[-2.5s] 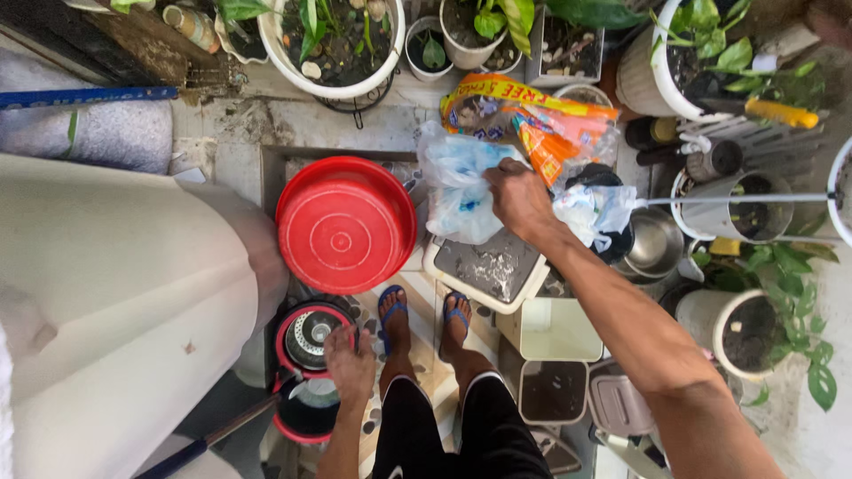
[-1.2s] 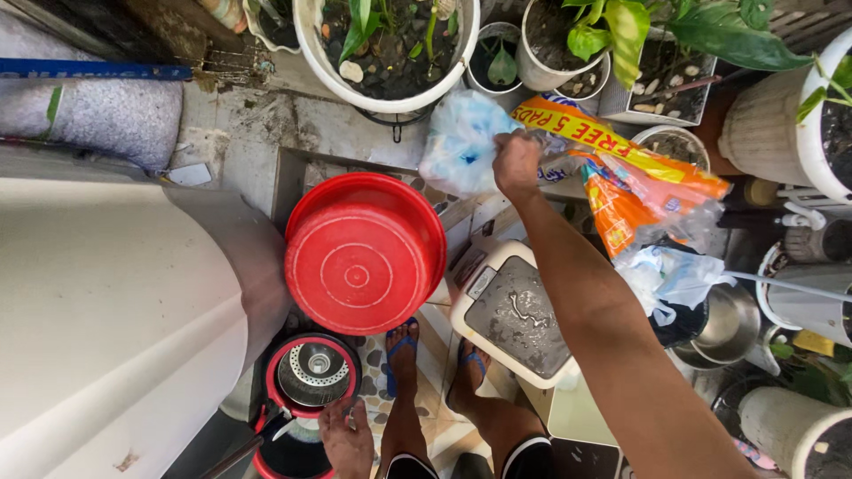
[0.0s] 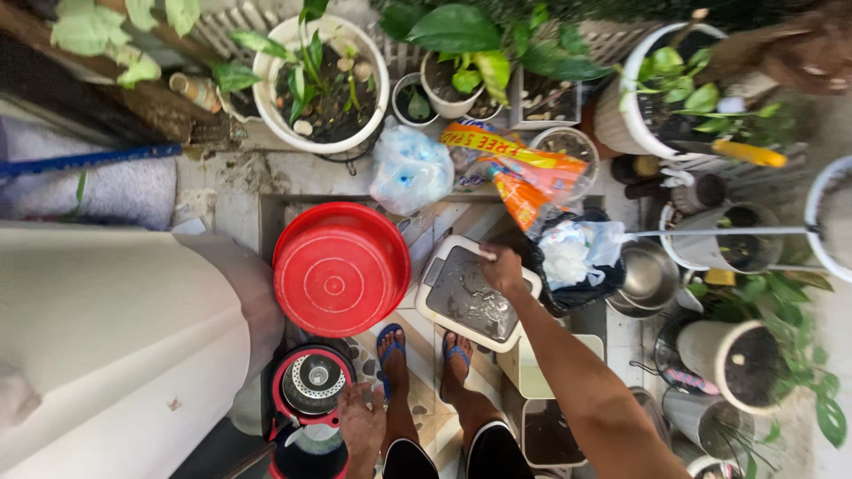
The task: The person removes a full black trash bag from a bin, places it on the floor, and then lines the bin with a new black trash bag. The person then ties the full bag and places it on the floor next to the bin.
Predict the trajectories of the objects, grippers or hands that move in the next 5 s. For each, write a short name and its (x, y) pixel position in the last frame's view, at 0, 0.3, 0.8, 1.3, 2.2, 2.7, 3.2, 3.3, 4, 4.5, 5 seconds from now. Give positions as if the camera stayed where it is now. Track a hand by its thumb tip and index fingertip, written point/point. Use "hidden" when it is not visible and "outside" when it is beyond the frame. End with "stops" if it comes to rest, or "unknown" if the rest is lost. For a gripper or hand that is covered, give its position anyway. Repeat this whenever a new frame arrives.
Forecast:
white bin with grey lid: (477, 294) (467, 274) stops
left hand: (377, 391)/(366, 385) (390, 385)/(377, 377) (397, 395)/(387, 384) (370, 373)/(360, 359) (371, 355)/(357, 351) (384, 355)/(370, 348) (404, 373)/(391, 361) (403, 385)/(391, 371) (413, 433)/(405, 420) (422, 433)/(414, 418) (402, 400)/(394, 388)
right hand: (480, 254)/(482, 242) (532, 315)/(533, 306) (602, 435)/(598, 424) outside (532, 454)/(535, 448) (550, 460)/(552, 451) (562, 478)/(564, 467) outside/(561, 471) outside outside outside/(534, 474)

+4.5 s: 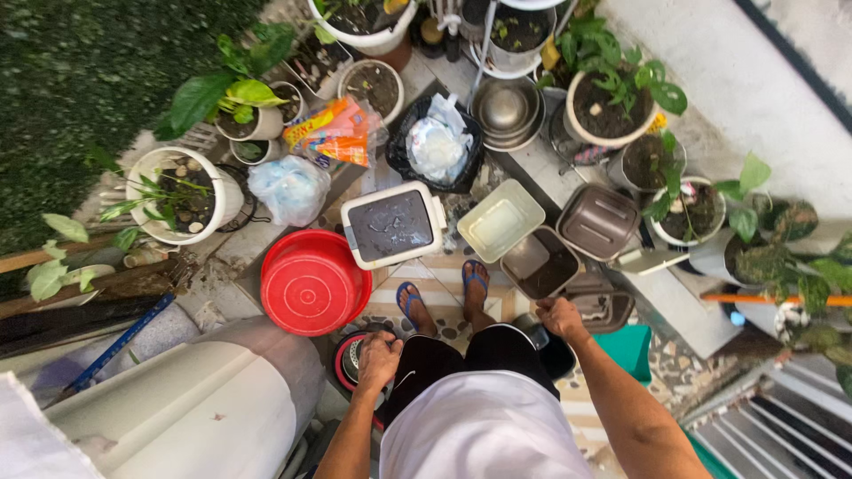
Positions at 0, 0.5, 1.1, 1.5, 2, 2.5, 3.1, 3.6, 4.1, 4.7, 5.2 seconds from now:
large brown trash bin: (435, 145) (435, 145) (435, 145) (435, 145) (435, 145) (435, 145) (440, 126) (440, 131) (437, 119) (440, 106) (451, 110)
black trash bag with rubbish: (435, 141) (435, 141) (435, 141) (435, 141) (435, 141) (435, 141) (439, 123) (439, 129) (436, 116) (439, 103) (448, 105)
left hand: (399, 342)/(390, 337) (380, 333)/(372, 330) (373, 330)/(366, 328) (375, 321)/(368, 321) (383, 320)/(378, 321) (391, 320)/(385, 320) (395, 317)/(389, 318) (396, 312)/(391, 314) (394, 314)/(387, 315) (392, 303)/(386, 302) (384, 305)/(377, 301)
right hand: (533, 309)/(535, 299) (513, 313)/(512, 311) (471, 275)/(472, 270) (464, 240)/(465, 238) (453, 200)/(462, 195) (453, 166)/(468, 165) (457, 157)/(459, 164) (459, 170)/(460, 171) (461, 158)/(461, 161) (470, 151)/(472, 148) (491, 163)/(494, 158)

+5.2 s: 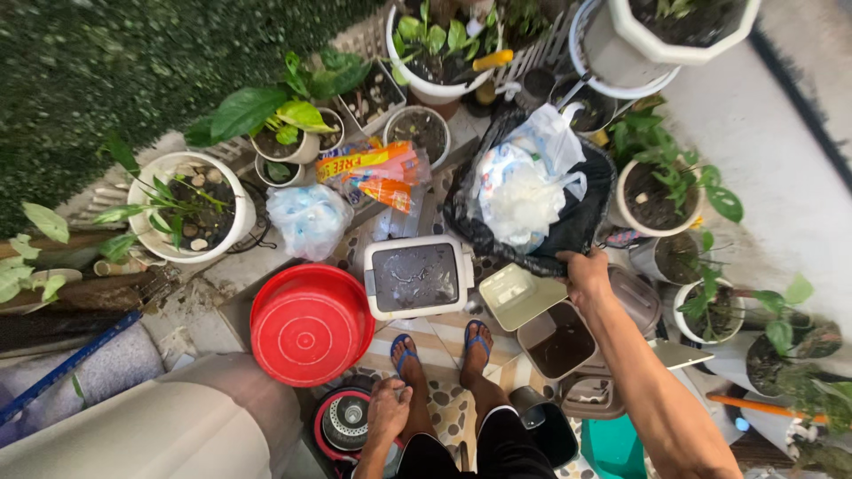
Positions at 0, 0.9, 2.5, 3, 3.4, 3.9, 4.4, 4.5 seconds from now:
large brown trash bin: (528, 192) (427, 300) (395, 285) (379, 265) (386, 278) (394, 294) (405, 283) (409, 287)
black trash bag with rubbish: (527, 186) (426, 293) (394, 278) (377, 261) (384, 274) (392, 288) (404, 278) (408, 283)
left hand: (409, 389)/(400, 382) (347, 345)/(359, 345) (359, 317)/(342, 310) unknown
right hand: (561, 252)/(563, 247) (480, 326)/(479, 314) (450, 273)/(461, 254) (429, 257)/(447, 231) unknown

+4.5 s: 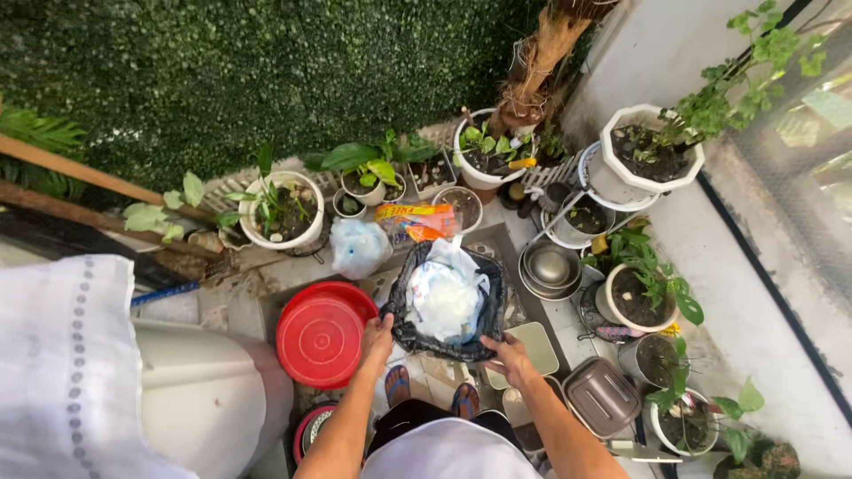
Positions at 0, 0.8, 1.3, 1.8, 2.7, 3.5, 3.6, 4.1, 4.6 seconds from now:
large brown trash bin: (445, 301) (463, 309) (470, 314) (465, 314) (460, 321) (465, 314) (463, 313) (468, 308) (474, 307)
black trash bag with rubbish: (445, 298) (461, 304) (467, 310) (464, 312) (457, 321) (456, 318) (457, 318) (463, 316) (469, 317)
left hand: (390, 313)/(386, 318) (402, 303)/(403, 308) (412, 287)/(413, 286) (415, 287)/(413, 283) (415, 281)/(410, 282) (433, 292)/(425, 281) (436, 291)/(428, 277) (452, 297)/(441, 294) (438, 283)/(429, 281)
right hand: (481, 337)/(491, 332) (523, 324)/(524, 320) (535, 316)/(536, 311) (518, 306)/(518, 293) (481, 303)/(488, 295) (459, 324)/(460, 309) (452, 326)/(447, 318) (454, 316)/(455, 292) (503, 341)/(529, 321)

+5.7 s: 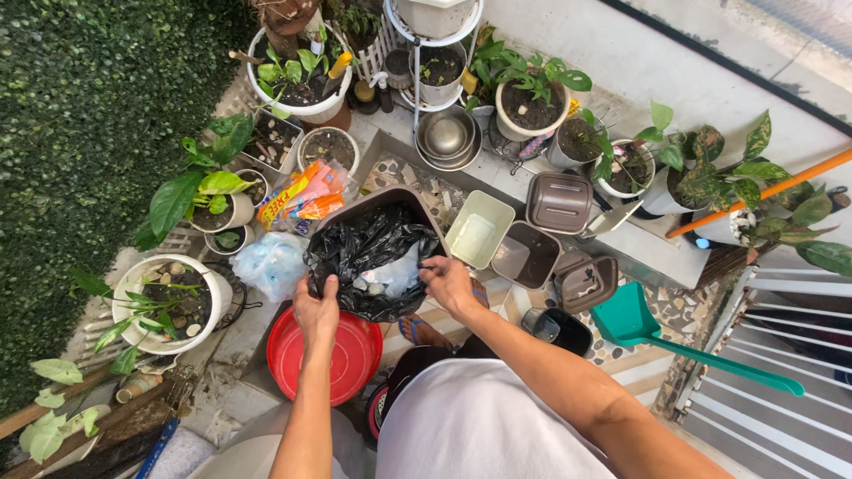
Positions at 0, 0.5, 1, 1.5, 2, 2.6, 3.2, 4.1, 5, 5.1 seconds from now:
large brown trash bin: (379, 251) (371, 260) (368, 267) (370, 267) (362, 263) (361, 254) stops
black trash bag with rubbish: (374, 261) (361, 272) (364, 276) (364, 277) (354, 273) (354, 264) stops
left hand: (333, 278)/(313, 271) (352, 303)/(327, 301) (350, 311)/(316, 312) (360, 318)/(342, 318) (365, 317)/(332, 318) (353, 312)/(325, 311) (344, 307)/(320, 303) stops
right hand: (421, 273)/(422, 267) (396, 281)/(395, 274) (408, 267)/(422, 230) (401, 292)/(394, 266) (431, 282)/(424, 268) (527, 272)/(527, 265) (537, 311)/(536, 305) (529, 318)/(531, 315) stops

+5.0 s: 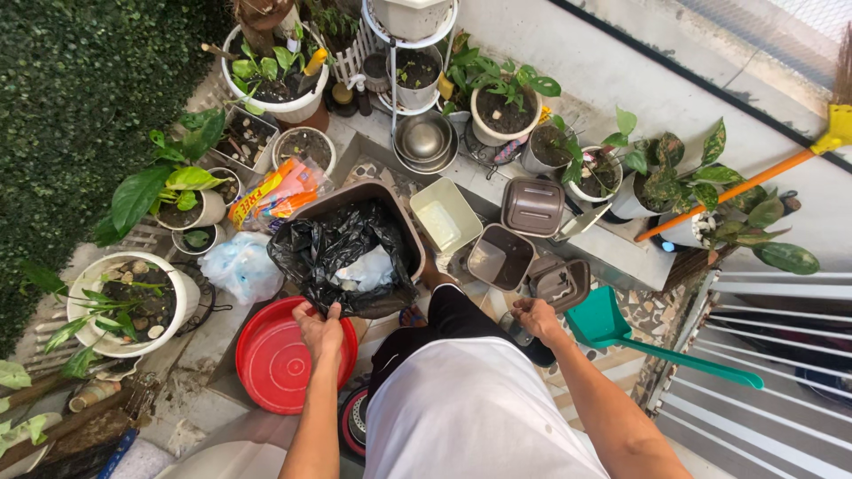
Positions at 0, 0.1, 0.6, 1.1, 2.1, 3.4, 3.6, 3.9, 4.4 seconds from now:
left hand: (337, 304)/(311, 301) (338, 304)/(312, 301) (341, 305)/(316, 301) (340, 306)/(314, 300) (343, 306)/(317, 302) (342, 308)/(316, 302) (346, 305)/(320, 297) (378, 300)/(348, 276) (383, 290)/(370, 274)
right hand: (512, 311)/(516, 304) (513, 311)/(517, 305) (542, 323)/(544, 319) (547, 342)/(548, 339) (539, 348)/(541, 344) (485, 271)/(486, 267) (418, 263)/(421, 246) (355, 290)/(358, 271) (425, 286)/(424, 277)

